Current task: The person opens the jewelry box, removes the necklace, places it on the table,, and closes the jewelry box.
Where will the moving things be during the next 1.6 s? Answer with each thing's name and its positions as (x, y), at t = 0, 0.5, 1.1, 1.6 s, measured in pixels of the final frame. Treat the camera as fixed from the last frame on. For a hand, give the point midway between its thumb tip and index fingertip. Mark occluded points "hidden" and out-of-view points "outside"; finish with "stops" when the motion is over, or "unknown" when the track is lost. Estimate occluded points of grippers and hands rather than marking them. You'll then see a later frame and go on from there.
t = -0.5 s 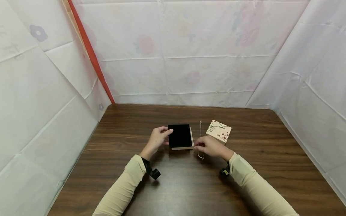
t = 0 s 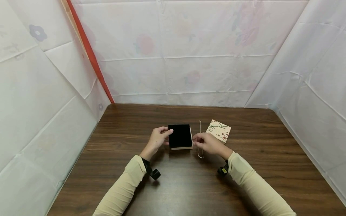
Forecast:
right hand: (188, 143) (186, 134) (186, 131) (187, 130)

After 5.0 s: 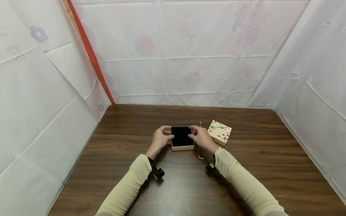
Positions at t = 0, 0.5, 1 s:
right hand: (184, 132) (182, 136) (180, 139)

